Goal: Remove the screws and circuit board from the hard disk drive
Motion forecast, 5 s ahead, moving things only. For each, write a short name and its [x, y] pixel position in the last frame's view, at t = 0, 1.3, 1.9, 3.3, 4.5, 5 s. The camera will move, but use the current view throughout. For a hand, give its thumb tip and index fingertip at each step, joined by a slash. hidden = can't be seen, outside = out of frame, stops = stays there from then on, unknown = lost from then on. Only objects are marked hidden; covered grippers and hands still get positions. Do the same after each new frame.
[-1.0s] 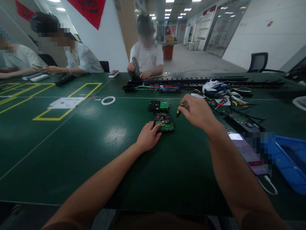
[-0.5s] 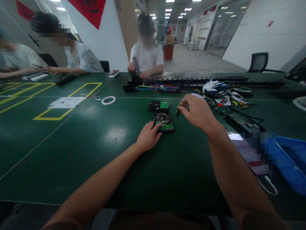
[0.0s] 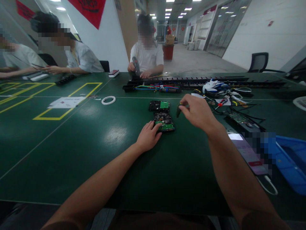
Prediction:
right hand: [182, 106]/[180, 105] [182, 107]/[177, 104] [181, 107]/[176, 104] [177, 109]/[178, 106] [172, 107]/[174, 112] [174, 106]/[173, 108]

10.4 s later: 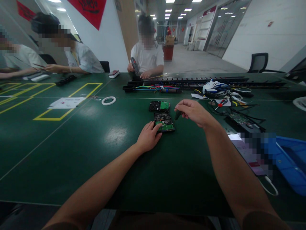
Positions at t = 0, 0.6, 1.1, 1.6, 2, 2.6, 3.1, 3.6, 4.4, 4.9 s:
right hand: [176, 107]/[177, 109] [176, 106]/[173, 110] [175, 106]/[170, 110] [174, 105]/[171, 114] [174, 105]/[171, 110] [174, 108]/[179, 110] [175, 106]/[171, 111] [174, 106]/[170, 111] [174, 105]/[175, 111] [173, 100]/[172, 110]

